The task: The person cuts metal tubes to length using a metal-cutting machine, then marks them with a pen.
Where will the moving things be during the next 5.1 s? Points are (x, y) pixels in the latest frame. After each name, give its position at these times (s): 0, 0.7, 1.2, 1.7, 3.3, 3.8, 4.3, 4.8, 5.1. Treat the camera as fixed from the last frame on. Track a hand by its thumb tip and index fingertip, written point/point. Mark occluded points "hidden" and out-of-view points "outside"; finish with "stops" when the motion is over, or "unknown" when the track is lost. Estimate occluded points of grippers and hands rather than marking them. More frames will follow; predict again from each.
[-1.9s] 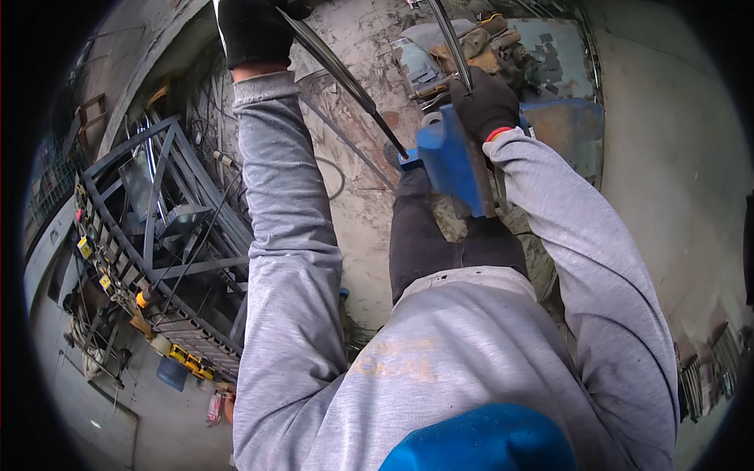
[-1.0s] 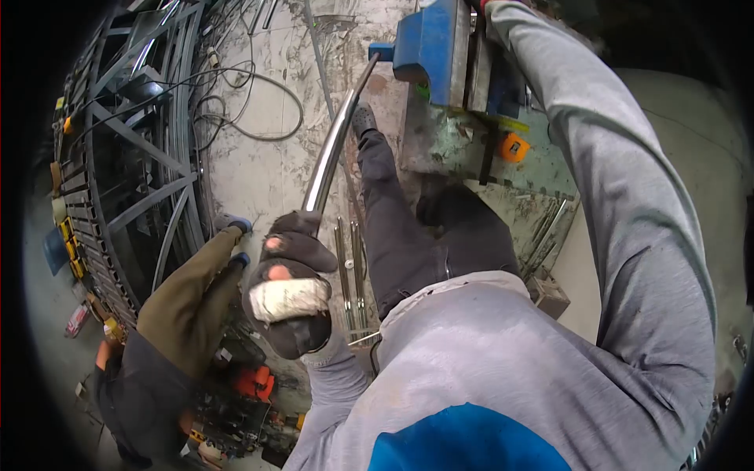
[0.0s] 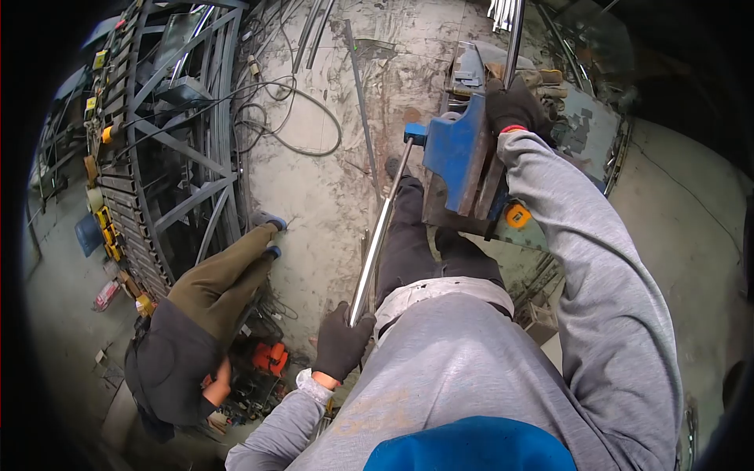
short shiny steel pipe: (371, 261) (380, 261) (388, 249) (397, 230) hidden (326, 243) (372, 184) (385, 138) (387, 122)
dark metal vise handle bar: (401, 170) (390, 180) (397, 187) (408, 172) (407, 165) (407, 165) (407, 162) (418, 93) (419, 87)
left hand: (370, 317)/(359, 323) (376, 309)/(370, 310) (383, 285)/(376, 285) (392, 259)/(384, 259) unknown
right hand: (495, 80)/(507, 88) (496, 81)/(510, 87) (497, 74)/(516, 81) (524, 50)/(526, 45) unknown

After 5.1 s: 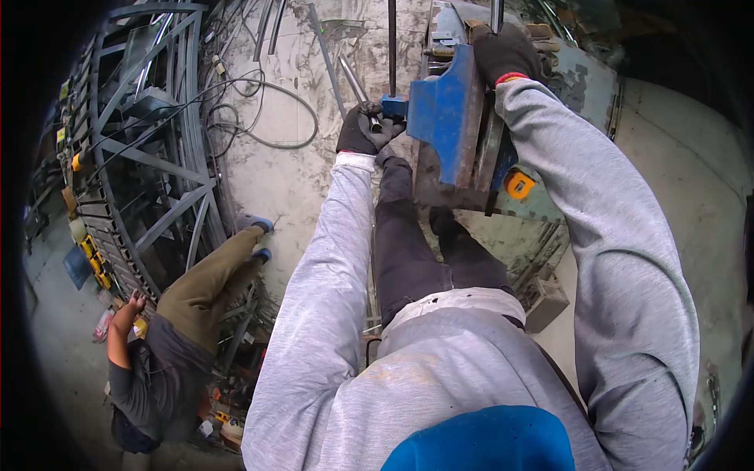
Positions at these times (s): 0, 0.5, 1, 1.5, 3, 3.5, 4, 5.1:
short shiny steel pipe: (359, 93) (284, 151) outside outside outside (392, 83) (366, 302) (363, 259)
dark metal vise handle bar: (392, 49) (392, 47) (392, 47) (389, 57) (387, 64) (390, 74) (384, 155) (382, 144)
left hand: (385, 111)/(391, 109) (270, 189)/(298, 150) unknown
right hand: (481, 28)/(497, 36) (480, 27)/(495, 34) (484, 32)/(499, 39) (483, 32)/(502, 38) (484, 30)/(500, 37) (473, 29)/(487, 34) (489, 19)/(498, 20) (481, 32)/(494, 40)

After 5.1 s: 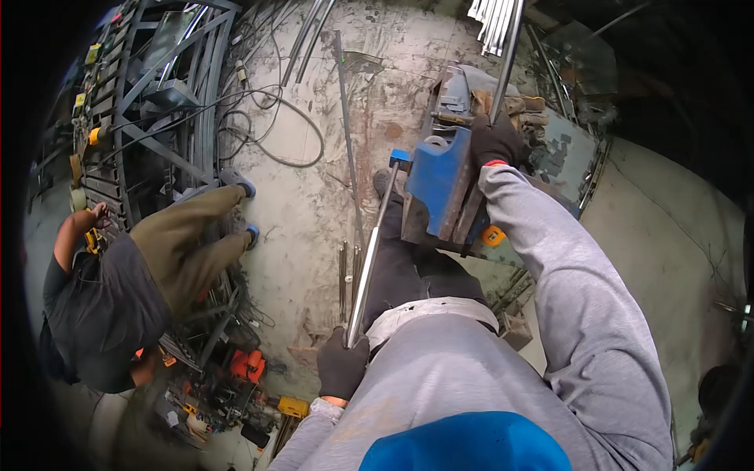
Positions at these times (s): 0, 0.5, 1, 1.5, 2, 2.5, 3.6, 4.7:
short shiny steel pipe: (363, 286) (365, 290) (373, 274) (383, 251) (390, 229) (348, 245) (360, 31) (417, 12)
dark metal vise handle bar: (386, 197) (380, 202) (388, 202) (402, 185) (414, 164) (394, 189) (394, 189) (391, 118)
left hand: (364, 338)/(353, 339) (366, 332)/(355, 333) (372, 308)/(363, 311) (378, 275)/(372, 275) (385, 248)/(380, 247) (361, 257)/(365, 262) (378, 39)/(389, 37) outside/(431, 2)
right hand: (481, 115)/(491, 120) (482, 112)/(494, 118) (481, 113)/(497, 114) (500, 107)/(496, 94) (471, 119)/(469, 127) (496, 106)/(496, 97) (482, 117)/(495, 122) (481, 118)/(495, 123)

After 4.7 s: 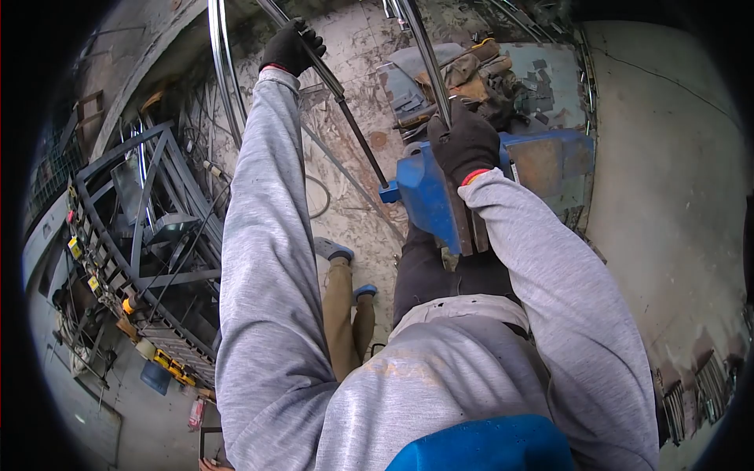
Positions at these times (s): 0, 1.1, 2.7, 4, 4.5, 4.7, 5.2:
short shiny steel pipe: (302, 45) (326, 66) hidden (408, 332) (413, 326) (416, 320) (420, 303)
dark metal vise handle bar: (363, 141) (368, 152) hidden (381, 279) (370, 273) (374, 268) (392, 265)
left hand: (302, 18)/(306, 25) outside/(302, 0) (328, 413)/(354, 383) (424, 373)/(417, 371) (426, 371)/(419, 368) (429, 363)/(420, 362) (432, 337)/(426, 337)

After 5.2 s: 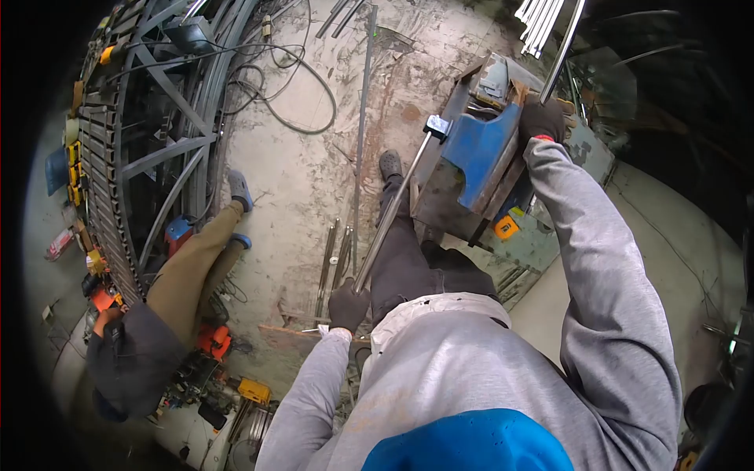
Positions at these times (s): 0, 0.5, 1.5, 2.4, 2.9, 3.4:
short shiny steel pipe: (375, 247) (384, 221) (359, 208) (410, 96) outside outside
dark metal vise handle bar: (412, 168) (414, 163) (464, 76) stops
left hand: (364, 290)/(356, 288) (374, 250)/(368, 250) (372, 221)/(371, 226) (414, 123)/(413, 126) outside outside
right hand: (533, 96)/(540, 106) (536, 96)/(545, 88) (534, 92)/(546, 98) (531, 97)/(540, 107) stops

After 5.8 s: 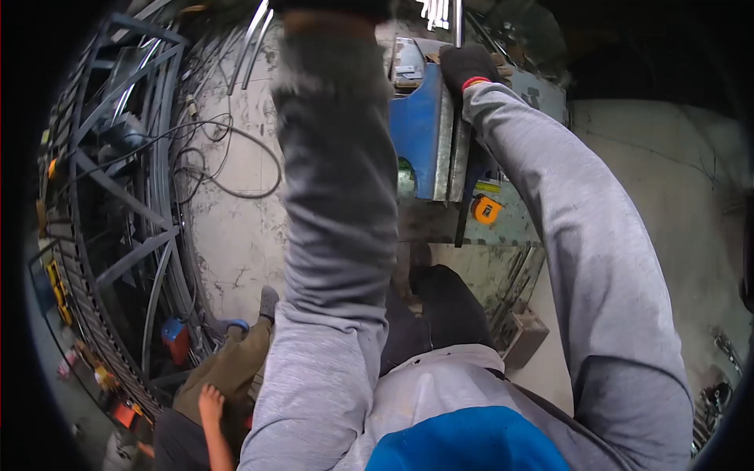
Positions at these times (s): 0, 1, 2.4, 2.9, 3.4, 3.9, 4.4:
short shiny steel pipe: hidden (362, 301) (369, 317) (351, 217) (345, 173) outside outside
dark metal vise handle bar: hidden (362, 157) (352, 173) (360, 151) (359, 141) (363, 27) (368, 54)

